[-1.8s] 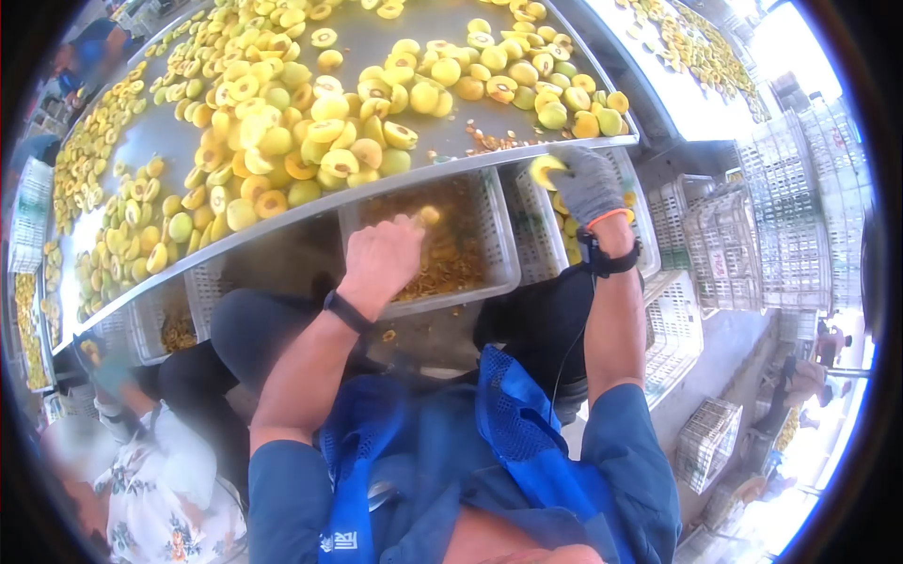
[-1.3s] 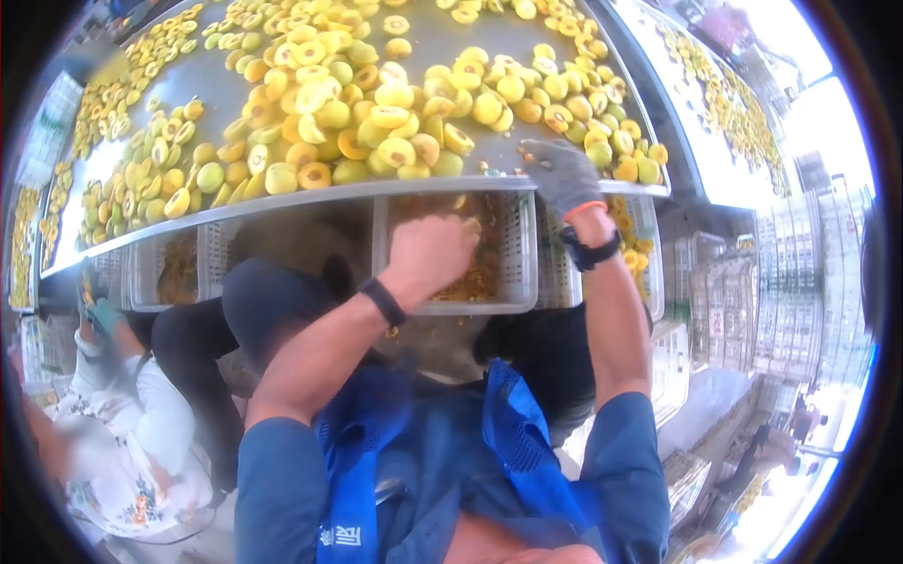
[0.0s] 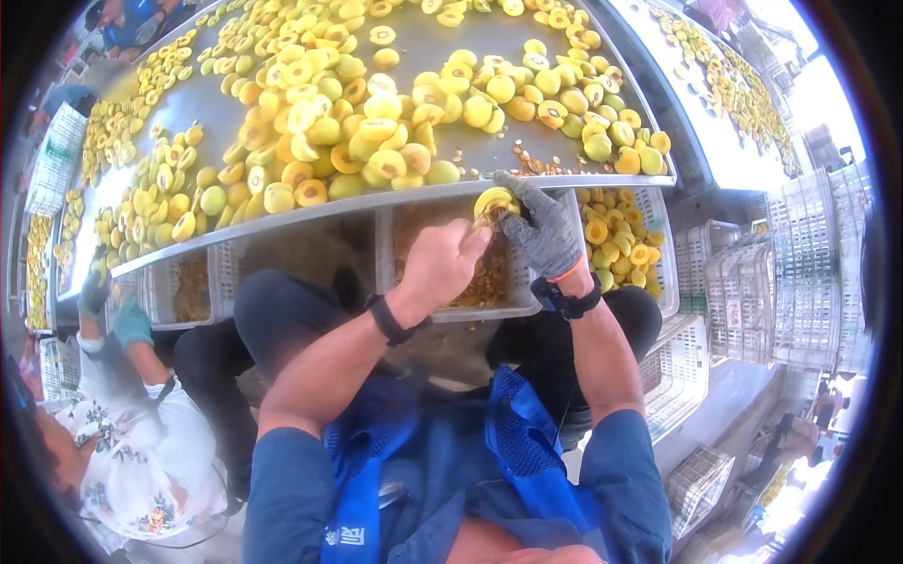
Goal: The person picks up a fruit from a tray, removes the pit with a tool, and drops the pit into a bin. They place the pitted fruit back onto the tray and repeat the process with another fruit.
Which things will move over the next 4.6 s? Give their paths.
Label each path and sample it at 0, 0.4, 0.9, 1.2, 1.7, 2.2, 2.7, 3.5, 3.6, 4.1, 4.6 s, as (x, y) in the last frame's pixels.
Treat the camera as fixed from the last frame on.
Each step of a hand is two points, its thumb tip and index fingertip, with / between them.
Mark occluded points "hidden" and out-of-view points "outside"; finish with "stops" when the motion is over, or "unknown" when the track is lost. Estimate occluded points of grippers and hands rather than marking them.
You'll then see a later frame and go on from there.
wooden-handled pitting tool: (481, 226) (477, 199) (460, 208) (451, 208) (447, 197) (473, 206) (490, 224) (497, 228) (497, 227) (509, 249) (508, 240)
yellow peach half: (495, 206) (494, 227) (484, 227) (482, 222) (478, 204) (517, 203) (508, 205) (508, 203) (508, 202) (524, 227) (515, 215)
left hand: (487, 235)/(468, 249) (477, 209)/(484, 234) (477, 210)/(487, 221) (467, 204)/(480, 214) (450, 183)/(478, 197) (476, 211)/(485, 227) (494, 233)/(483, 244) (501, 231)/(499, 260) (501, 227)/(500, 255) (508, 244)/(501, 280) (506, 239)/(500, 274)
right hand: (502, 213)/(501, 177) (507, 228)/(501, 192) (501, 232)/(504, 207) (503, 224)/(507, 202) (509, 215)/(524, 177) (517, 212)/(528, 174) (508, 217)/(528, 175) (512, 218)/(525, 176) (512, 217)/(524, 173) (530, 236)/(525, 193) (519, 229)/(522, 187)

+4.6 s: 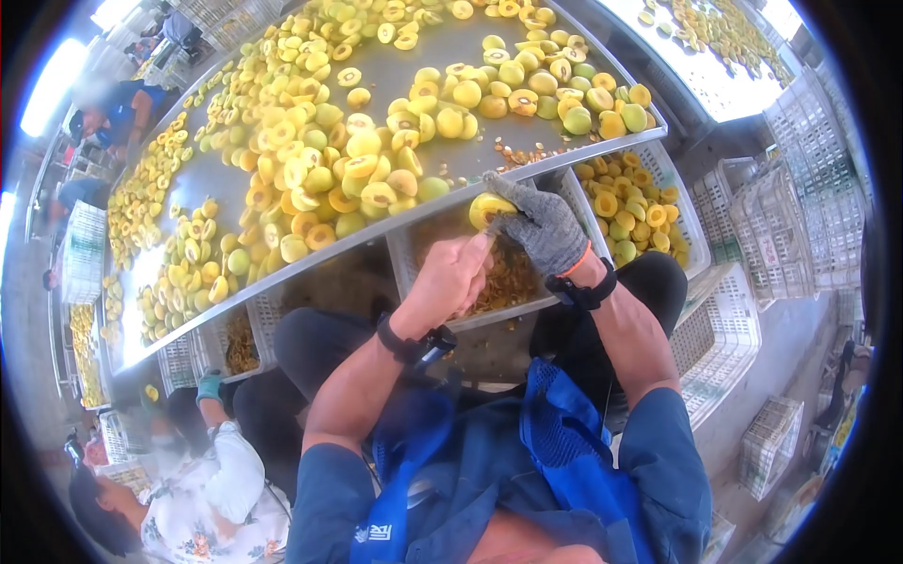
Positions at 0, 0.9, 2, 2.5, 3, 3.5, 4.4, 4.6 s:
wooden-handled pitting tool: (487, 237) (480, 265) (478, 285) (480, 276) (472, 287) (469, 297) (467, 255) (469, 254)
yellow peach half: (491, 211) (493, 223) (491, 241) (487, 240) (482, 239) (491, 247) hidden hidden
left hand: (484, 236)/(489, 270) (479, 243)/(488, 282) (481, 262)/(485, 303) (483, 264)/(480, 302) (478, 265)/(478, 307) (468, 271)/(470, 316) (479, 264)/(455, 270) (481, 265)/(456, 269)
right hand: (498, 224)/(490, 183) (502, 230)/(486, 192) (506, 249)/(479, 212) (497, 249)/(479, 207) (493, 244)/(474, 200) (503, 251)/(477, 214) (594, 142)/(594, 126) (529, 105)/(537, 87)

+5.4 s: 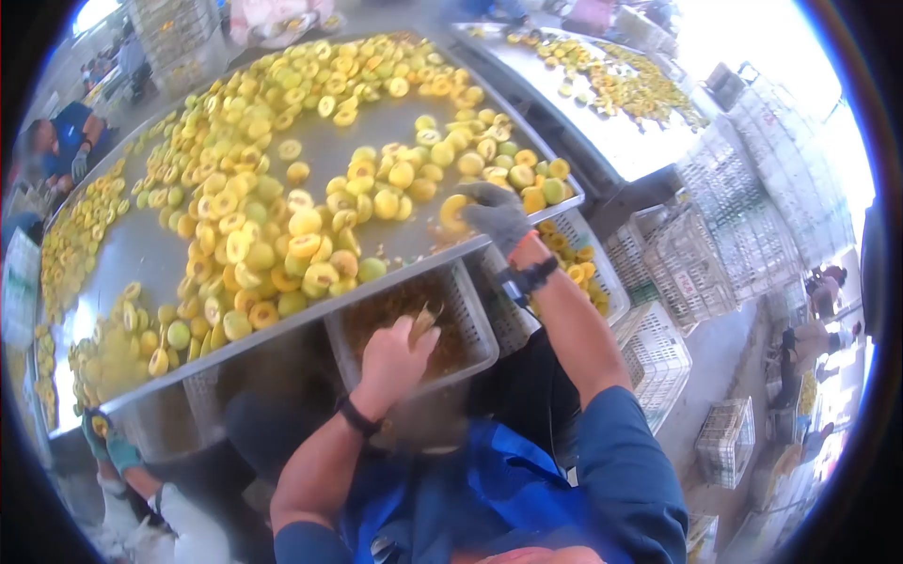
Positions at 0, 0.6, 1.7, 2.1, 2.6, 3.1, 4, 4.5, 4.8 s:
wooden-handled pitting tool: (423, 323) (405, 297) (417, 299) (419, 301) (426, 300) (431, 302) (430, 309) (431, 327) (435, 335)
orange-yellow peach half: (456, 213) (430, 314) (430, 279) (425, 279) (431, 279) (437, 283) (434, 286) stops
left hand: (436, 334)/(416, 334) (417, 294)/(425, 305) (422, 308)/(416, 305) (426, 310)/(414, 324) (433, 315)/(422, 322) (441, 315)/(430, 324) (437, 311)/(438, 338) (432, 314)/(437, 346) (433, 319)/(434, 354)
right hand: (461, 215)/(456, 194) (437, 300)/(431, 292) (437, 297)/(430, 258) (434, 292)/(433, 260) (444, 294)/(438, 255) (450, 291)/(441, 251) (442, 293)/(430, 256) (444, 298)/(434, 263) (444, 297)/(431, 265)

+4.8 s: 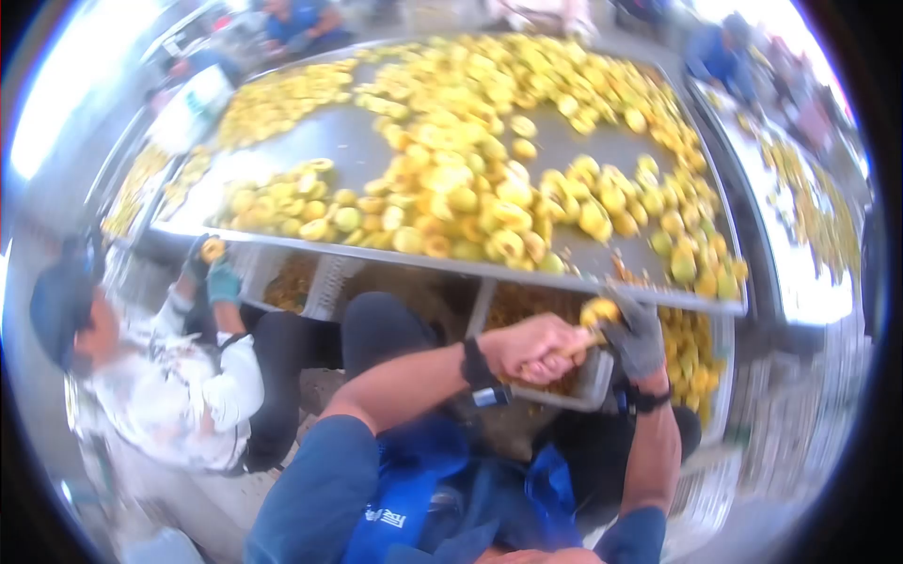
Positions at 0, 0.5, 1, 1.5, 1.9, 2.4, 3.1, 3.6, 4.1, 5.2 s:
wooden-handled pitting tool: (578, 345) (568, 345) (563, 354) (565, 331) (547, 316) (558, 328) (561, 323) (541, 293) (530, 290) (524, 310)
orange-yellow peach half: (598, 313) (597, 313) (595, 317) (660, 310) (714, 334) hidden hidden hidden hidden hidden
yellow peach half: hidden hidden hidden hidden hidden hidden (583, 231) (594, 269) hidden (567, 322)
left hand: (586, 331)/(568, 360) (574, 333)/(563, 359) (570, 340)/(560, 368) (557, 346)/(541, 342) (551, 327)/(539, 328) (555, 338)/(542, 336) (562, 335)/(541, 332) (558, 294)/(552, 308) (546, 295)/(552, 313) (538, 315)/(542, 326)
right hand: (601, 320)/(608, 287) (598, 322)/(607, 294) (594, 328)/(602, 296) (661, 313)/(673, 282) (713, 340)/(718, 317) (719, 319)/(723, 312) (587, 238)/(580, 209) (595, 280)/(592, 251) (576, 300)/(577, 295) (572, 317)/(578, 296)

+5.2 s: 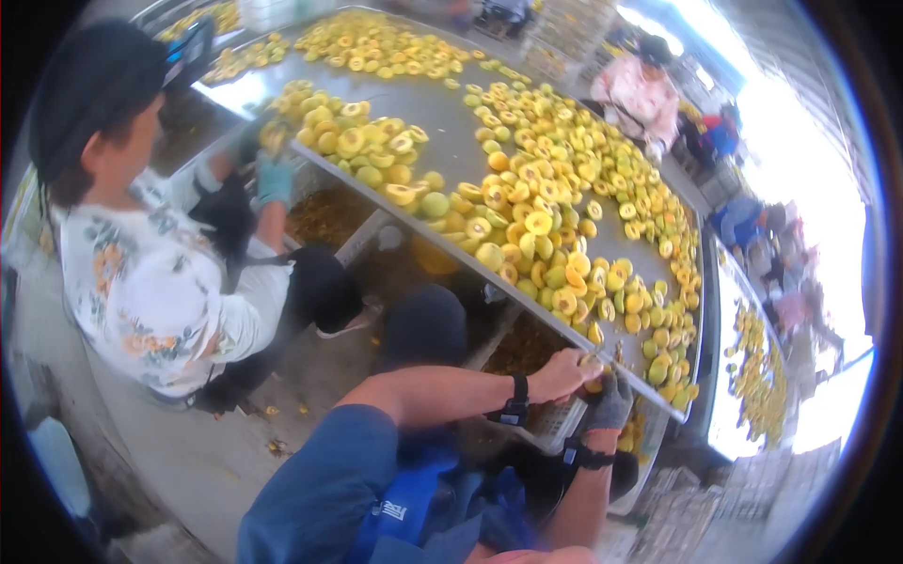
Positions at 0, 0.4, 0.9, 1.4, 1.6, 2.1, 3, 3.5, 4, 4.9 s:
wooden-handled pitting tool: (588, 358) (597, 357) (611, 377) (611, 384) (607, 384) (614, 388) (608, 401) (601, 399) (592, 388) (587, 390)
yellow peach half: (594, 378) (616, 365) (622, 373) (628, 378) (624, 379) (624, 381) (616, 391) (611, 386) (610, 388) hidden
left hand: (601, 366)/(594, 374) (602, 366)/(593, 372) (611, 386)/(599, 387) (611, 394)/(600, 394) (604, 396)/(592, 394) (613, 399)/(600, 408) (611, 401)/(594, 415) (608, 396)/(595, 412) (591, 398)/(578, 390) (584, 399)/(571, 389)
right hand: (602, 376)/(608, 362) (614, 374)/(631, 354) (621, 378)/(633, 365) (624, 385)/(642, 369) (620, 390)/(639, 368) (620, 395)/(639, 368) (615, 396)/(627, 375) (606, 396)/(617, 373) (608, 396)/(623, 378) (669, 401)/(680, 396)

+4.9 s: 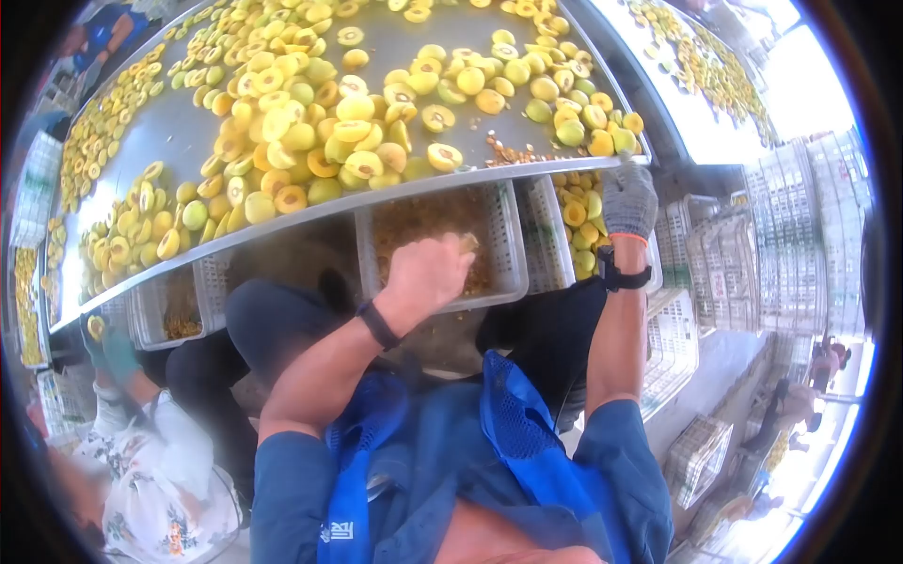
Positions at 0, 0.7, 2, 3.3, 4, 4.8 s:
wooden-handled pitting tool: (467, 244) (417, 206) (487, 223) (496, 231) (495, 228) (497, 252)
yellow peach half: (443, 157) (442, 163) (500, 207) (503, 212) (499, 207) (509, 238)
left hand: (470, 258)/(447, 257) (429, 216)/(408, 226) (495, 233)/(477, 247) (503, 242)/(486, 254) (503, 239)/(487, 256) (504, 254)/(490, 288)
right hand: (601, 169)/(613, 152) (442, 183)/(441, 133) (491, 204)/(484, 188) (516, 197)/(499, 184) (511, 197)/(498, 180) (506, 208)/(479, 220)

